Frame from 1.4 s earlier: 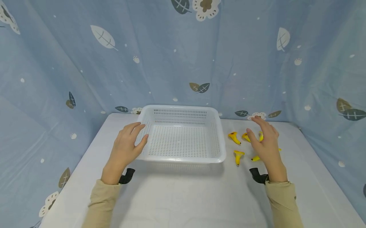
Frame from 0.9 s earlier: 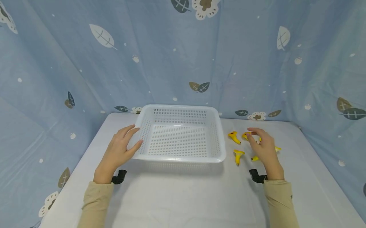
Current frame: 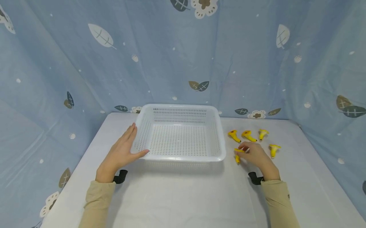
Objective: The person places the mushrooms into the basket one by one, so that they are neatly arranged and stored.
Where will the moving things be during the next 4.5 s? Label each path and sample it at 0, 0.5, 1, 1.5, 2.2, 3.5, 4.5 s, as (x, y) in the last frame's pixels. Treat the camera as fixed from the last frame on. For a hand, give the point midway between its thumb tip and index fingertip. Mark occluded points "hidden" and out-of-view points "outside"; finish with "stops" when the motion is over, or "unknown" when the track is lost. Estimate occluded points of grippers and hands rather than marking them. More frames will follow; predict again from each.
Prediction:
yellow mushroom: (237, 156) (237, 156) (238, 154) (238, 149) (241, 142) (229, 115) (206, 104)
right hand: (236, 152) (236, 153) (237, 151) (239, 147) (241, 139) (229, 111) (204, 100)

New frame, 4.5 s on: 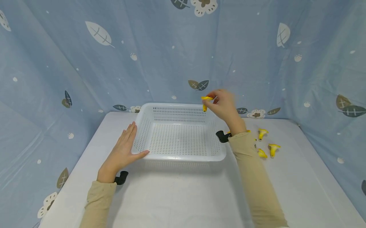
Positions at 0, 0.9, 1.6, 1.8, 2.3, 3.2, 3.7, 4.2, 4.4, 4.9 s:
yellow mushroom: (205, 103) (180, 106) (170, 116) (169, 117) (168, 125) (165, 128) stops
right hand: (204, 100) (178, 104) (167, 113) (166, 115) (164, 125) (163, 127) (163, 128) (163, 128) (162, 126) (161, 121)

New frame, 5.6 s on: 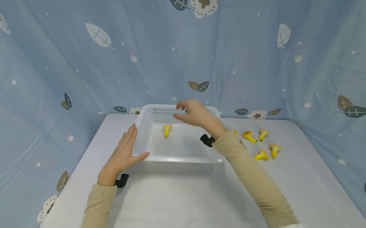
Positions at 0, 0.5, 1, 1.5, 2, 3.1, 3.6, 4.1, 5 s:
right hand: (174, 113) (204, 107) (233, 113) (237, 128) (233, 135) (235, 137) (235, 135) (234, 133) (233, 127)

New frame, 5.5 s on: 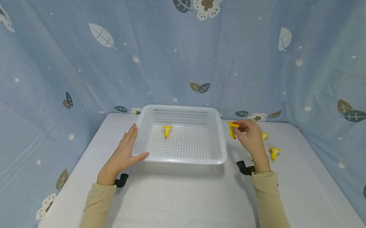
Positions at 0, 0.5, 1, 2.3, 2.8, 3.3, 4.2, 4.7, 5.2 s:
yellow mushroom: (232, 129) (227, 124) (217, 119) (187, 118) (182, 120) (183, 125) (182, 131) stops
right hand: (233, 126) (227, 121) (217, 116) (185, 116) (181, 118) (181, 123) (181, 130) stops

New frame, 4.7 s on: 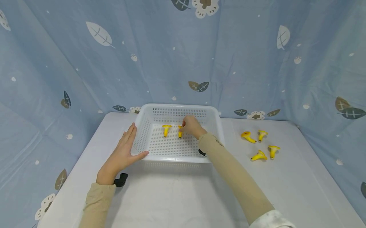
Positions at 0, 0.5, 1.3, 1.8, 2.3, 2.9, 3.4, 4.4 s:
right hand: (180, 130) (180, 130) (182, 116) (198, 105) (230, 102) (260, 121) (266, 148) (262, 156)

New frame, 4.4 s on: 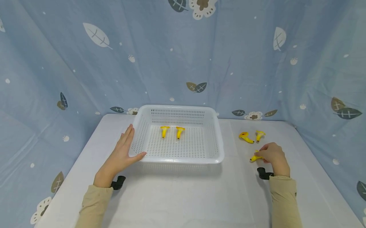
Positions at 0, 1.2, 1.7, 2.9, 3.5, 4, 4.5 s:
yellow mushroom: (256, 158) (255, 149) (252, 145) (238, 137) (231, 131) (225, 126) (215, 120)
right hand: (260, 156) (259, 147) (255, 142) (241, 134) (234, 128) (227, 123) (215, 118)

